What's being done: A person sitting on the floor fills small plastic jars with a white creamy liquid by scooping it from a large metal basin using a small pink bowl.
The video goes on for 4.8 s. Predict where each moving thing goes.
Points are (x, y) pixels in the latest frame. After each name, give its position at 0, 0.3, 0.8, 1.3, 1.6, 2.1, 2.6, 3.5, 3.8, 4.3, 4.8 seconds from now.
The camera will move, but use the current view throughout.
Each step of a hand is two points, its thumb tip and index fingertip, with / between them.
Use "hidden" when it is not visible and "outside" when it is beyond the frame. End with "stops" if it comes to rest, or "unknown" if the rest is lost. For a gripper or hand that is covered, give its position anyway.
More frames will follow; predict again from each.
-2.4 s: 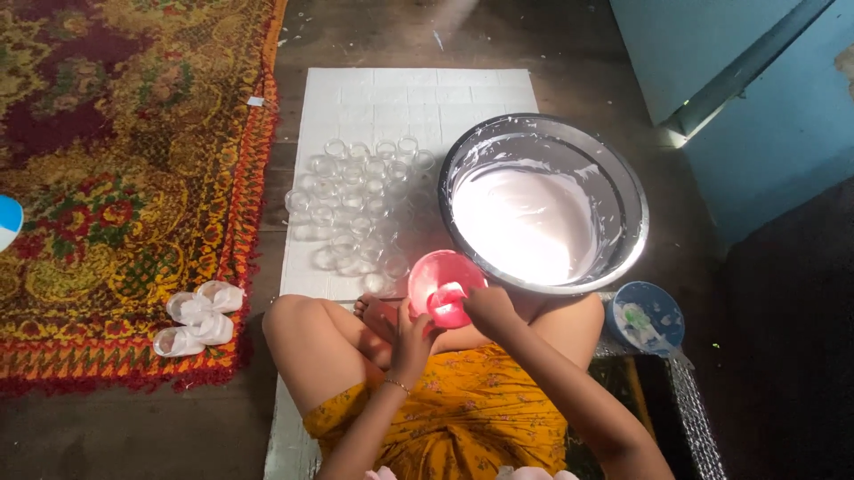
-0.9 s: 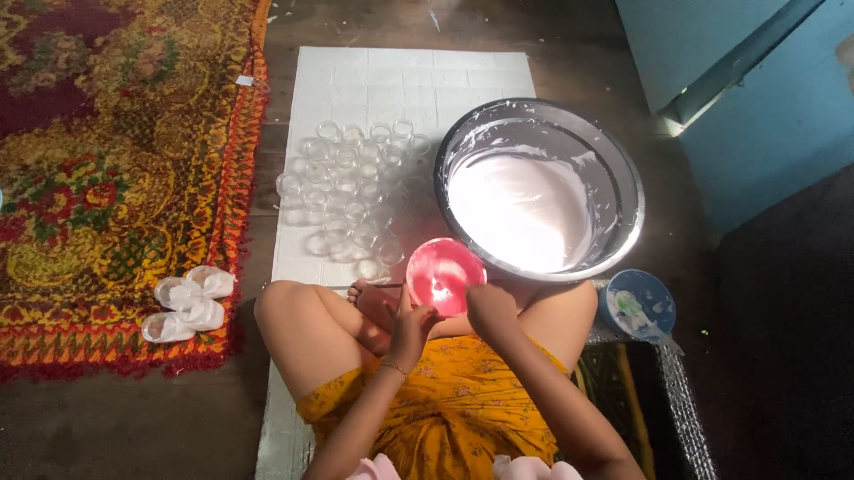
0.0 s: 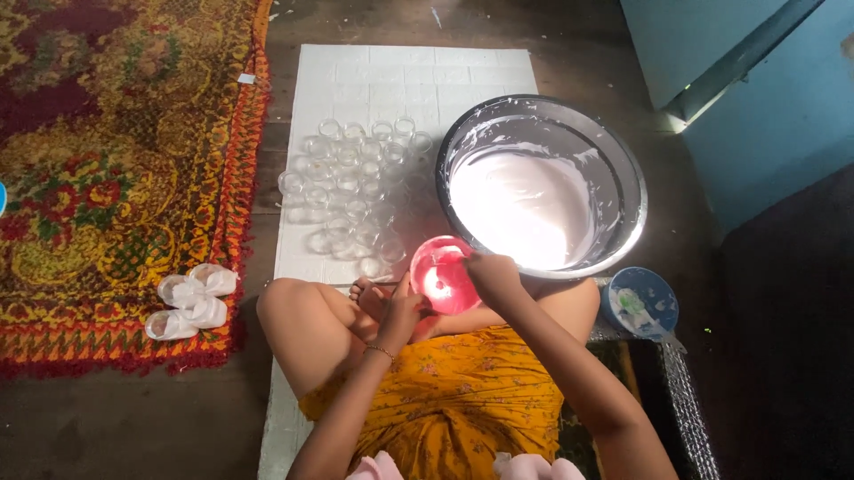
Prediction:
pink plastic ladle: (452, 257) (453, 263) (439, 262) (450, 279) (457, 260) (441, 281) (446, 283) (445, 285) (459, 257) (452, 266) (444, 285)
left hand: (421, 299)/(421, 267) (418, 297)/(418, 266) (429, 304)/(426, 301) (425, 304)/(425, 300) (430, 302)/(428, 297) (443, 302)/(431, 302) (443, 303)/(425, 288) (442, 304)/(430, 302) (445, 291)/(416, 272) stops
right hand: (480, 272)/(475, 274) (483, 273)/(479, 277) (471, 271)/(463, 276) (478, 292)/(474, 292) (480, 284)/(475, 268) (470, 302)/(465, 295) (475, 299)/(471, 295) (469, 303)/(467, 299) (479, 289)/(478, 272) (475, 289)/(473, 287) (470, 304)/(466, 301)

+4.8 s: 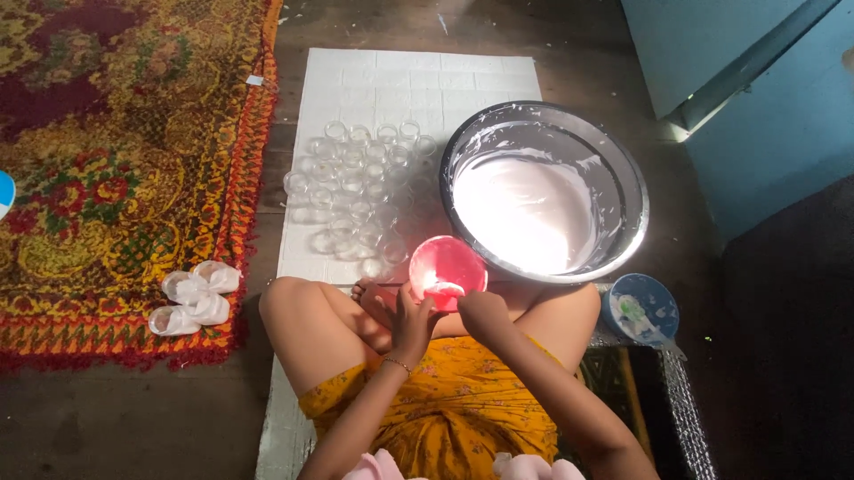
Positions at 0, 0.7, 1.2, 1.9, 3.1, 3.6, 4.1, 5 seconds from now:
pink plastic funnel: (447, 273) (448, 272) (448, 274) (447, 274) (422, 255) (429, 260) (430, 260) (413, 263)
pink plastic ladle: (447, 291) (465, 264) (447, 286) (443, 283) (490, 262) (469, 272) stops
left hand: (448, 301)/(415, 277) (446, 310)/(433, 303) (443, 311)/(431, 310) (441, 312)/(430, 309) (423, 300)/(413, 300) (423, 300)/(415, 293) (422, 301)/(415, 294) (408, 304)/(399, 292)
right hand: (473, 310)/(469, 308) (485, 301)/(484, 279) (475, 313)/(476, 309) (469, 310)/(472, 313) (516, 308)/(509, 285) (492, 316)/(488, 294) stops

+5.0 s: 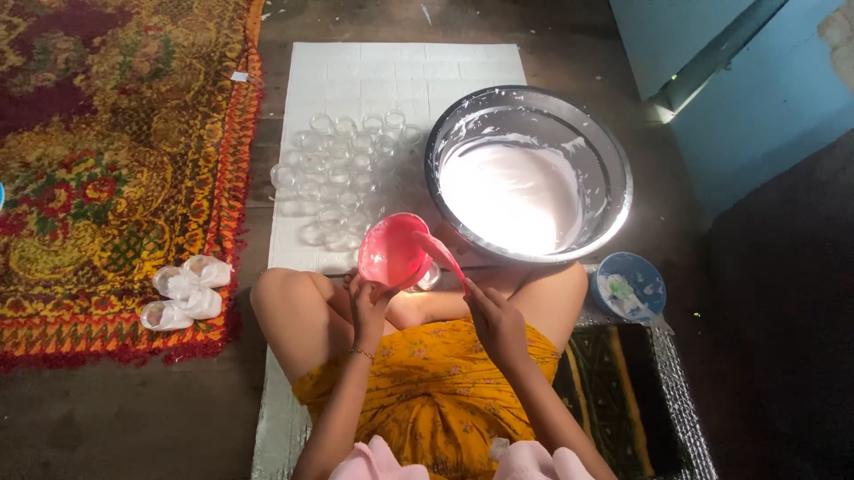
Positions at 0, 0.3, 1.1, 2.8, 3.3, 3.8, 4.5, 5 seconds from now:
pink plastic funnel: (396, 251) (390, 246) (405, 240) (614, 296) (560, 297) (545, 272) (629, 304) (633, 305)
pink plastic ladle: (442, 253) (444, 253) (636, 285) (594, 295) stops
small clear plastic jar: (428, 276) (428, 276) (428, 276) (409, 283) (300, 261) (231, 283) (226, 274) (226, 274)
small clear plastic jar: (346, 253) (346, 253) (346, 253) (346, 253) (346, 253) (346, 253) (366, 250) (400, 271)
left hand: (392, 291)/(384, 279) (388, 288)/(380, 284) (397, 301)/(392, 297) (425, 300)/(416, 283) (332, 267)/(316, 251) (256, 289)/(233, 277) (387, 281)/(387, 280) (402, 314)/(402, 306)
right hand: (470, 298)/(464, 277) (474, 297)/(468, 277) (632, 312)/(623, 312) (557, 375)/(554, 376) (325, 287)/(326, 294) (318, 292)/(318, 296) (571, 383)/(574, 367) (634, 331)/(651, 337)

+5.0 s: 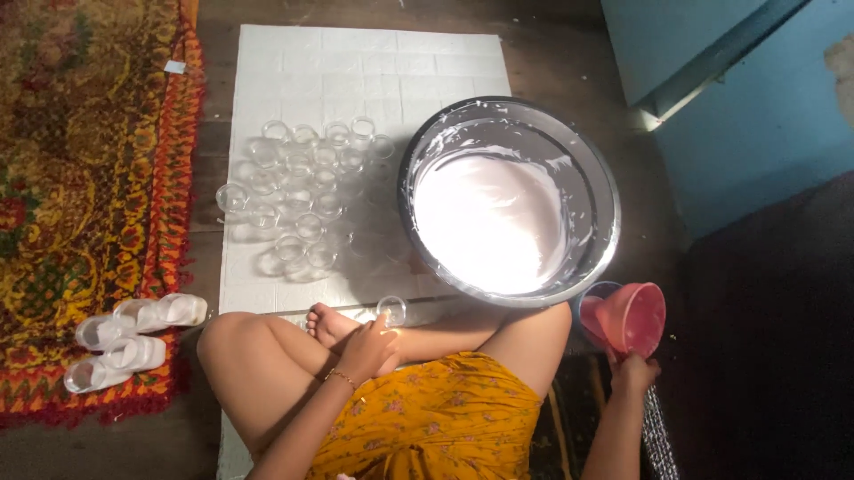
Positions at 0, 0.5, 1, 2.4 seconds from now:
pink plastic funnel: (631, 319) (655, 321) (654, 334) (419, 317)
left hand: (392, 346)/(392, 336) (367, 364)/(370, 335) (296, 378)/(287, 370) (359, 336)/(339, 328)
right hand: (633, 348)/(649, 352) (646, 360)/(679, 366) (656, 375)/(693, 386) (454, 332)/(470, 296)

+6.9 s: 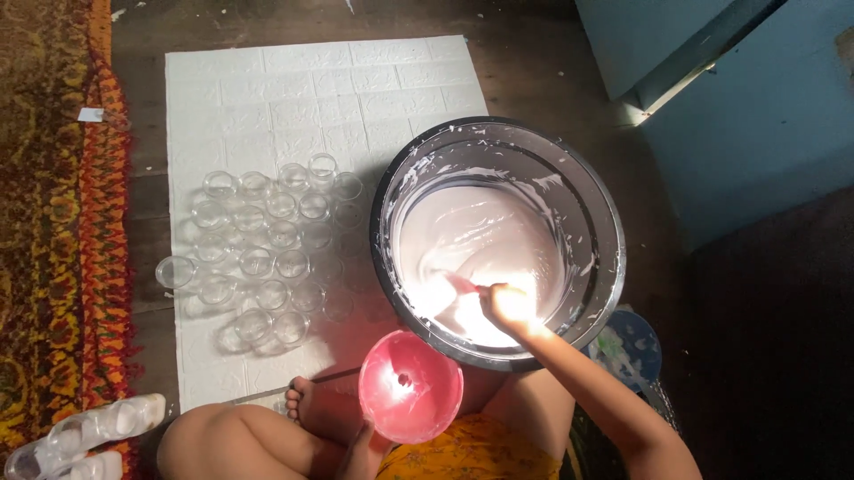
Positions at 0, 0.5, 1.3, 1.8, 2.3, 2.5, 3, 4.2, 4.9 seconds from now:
pink plastic ladle: (447, 289) (434, 297) (435, 365) (426, 416) (424, 402) (422, 400) (422, 401) (428, 425) (423, 375)
right hand: (478, 286)/(498, 281) (467, 313)/(463, 312) (489, 390)/(474, 379) (483, 459)/(466, 425) (464, 453)/(459, 423) (461, 452)/(456, 422) (473, 447)/(453, 412) (471, 457)/(470, 438) (465, 412)/(458, 396)

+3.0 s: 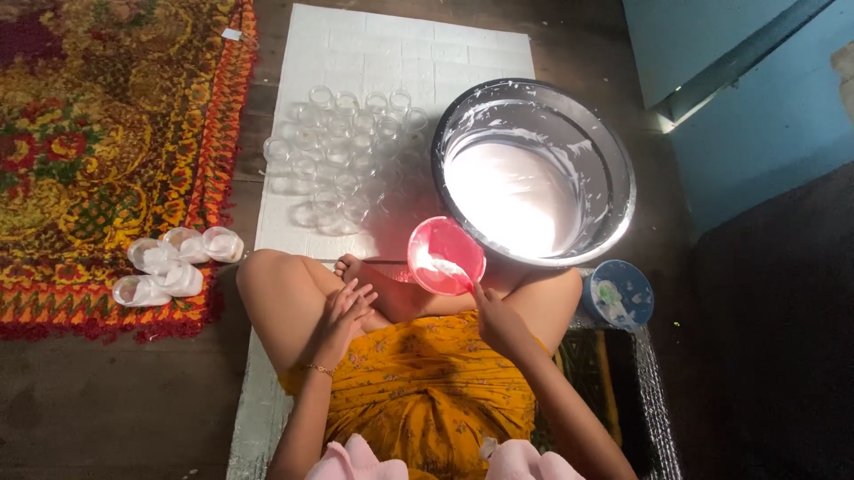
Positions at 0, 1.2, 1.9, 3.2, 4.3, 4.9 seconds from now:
pink plastic ladle: (450, 269) (451, 288) (453, 254) (457, 281) stops
left hand: (361, 295)/(353, 278) (426, 287)/(426, 279) stops
right hand: (483, 313)/(473, 282) (481, 316)/(483, 303) (481, 289)/(478, 276) (478, 263)/(463, 231) (498, 293)/(475, 271) (470, 300)/(474, 288)

